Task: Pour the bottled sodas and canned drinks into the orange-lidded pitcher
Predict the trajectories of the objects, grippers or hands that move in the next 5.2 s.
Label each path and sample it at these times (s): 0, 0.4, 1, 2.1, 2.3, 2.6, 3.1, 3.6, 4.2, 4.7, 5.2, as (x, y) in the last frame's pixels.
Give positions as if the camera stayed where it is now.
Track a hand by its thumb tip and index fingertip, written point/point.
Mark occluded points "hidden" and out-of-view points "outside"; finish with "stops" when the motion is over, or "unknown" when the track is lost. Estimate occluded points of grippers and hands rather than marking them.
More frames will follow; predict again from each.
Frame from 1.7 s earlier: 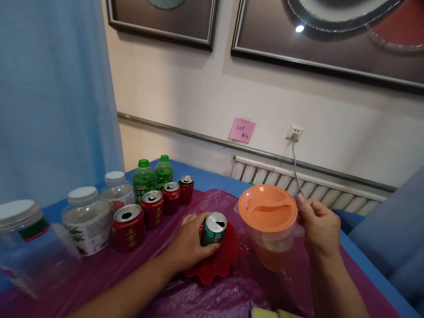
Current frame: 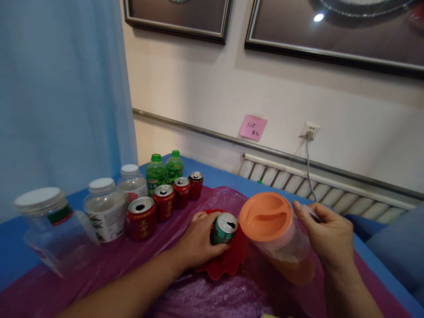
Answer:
orange-lidded pitcher: (276, 236) (276, 237) (275, 241) (275, 245) stops
left hand: (225, 248)/(229, 224) (226, 248)/(230, 224) (227, 252)/(229, 226) (226, 253)/(229, 226) (227, 252)/(228, 227) (227, 256)/(230, 228) (227, 258)/(231, 229) stops
right hand: (294, 203)/(306, 225) (293, 205)/(303, 225) (288, 207)/(300, 227) (285, 211)/(296, 228) stops

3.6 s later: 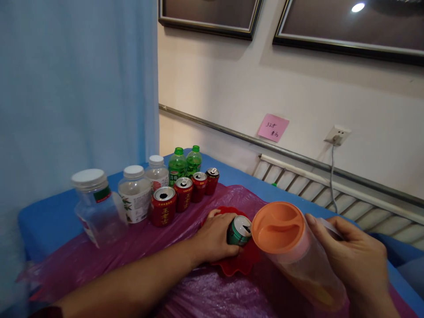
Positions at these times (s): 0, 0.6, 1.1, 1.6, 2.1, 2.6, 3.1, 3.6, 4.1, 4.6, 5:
right hand: (308, 218)/(322, 239) (308, 217)/(321, 239) (307, 216)/(321, 238) (306, 218)/(319, 238) (306, 218)/(320, 240) (306, 218)/(321, 242) (301, 215)/(317, 240) stops

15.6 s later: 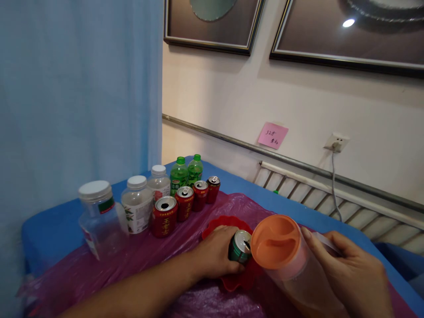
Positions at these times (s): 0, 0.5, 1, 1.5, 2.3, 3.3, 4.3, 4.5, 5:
green drink can: (240, 247) (240, 247) (240, 247) (240, 247) (240, 247) (240, 241) (245, 234) stops
orange-lidded pitcher: (292, 264) (292, 264) (293, 264) (293, 264) (293, 265) (296, 248) (308, 243) stops
left hand: (243, 274)/(245, 245) (242, 274)/(244, 246) (242, 274)/(245, 245) (242, 275)/(244, 245) (242, 274)/(245, 245) (241, 265)/(243, 233) (241, 249)/(242, 222) (242, 248)/(242, 220) (248, 250)/(247, 221)
right hand: (304, 233)/(319, 256) (304, 233)/(319, 259) (304, 233)/(320, 258) (305, 234)/(321, 259) (305, 234)/(319, 256) (331, 222)/(332, 241) (363, 225)/(364, 226) (361, 244)/(379, 244) (252, 250)/(257, 220)

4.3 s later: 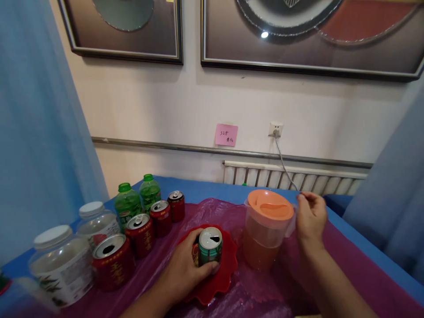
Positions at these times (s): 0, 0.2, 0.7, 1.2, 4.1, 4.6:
green drink can: (210, 246) (210, 245) (211, 247) (213, 249) (319, 222) (319, 222)
left hand: (213, 263)/(210, 234) (213, 261)/(209, 232) (217, 261)/(213, 231) (210, 270)/(214, 233) (193, 246)/(199, 231) (171, 237)/(173, 219)
right hand: (299, 196)/(301, 197) (290, 216)/(297, 212) (221, 260)/(221, 226) (215, 267)/(215, 231) unknown

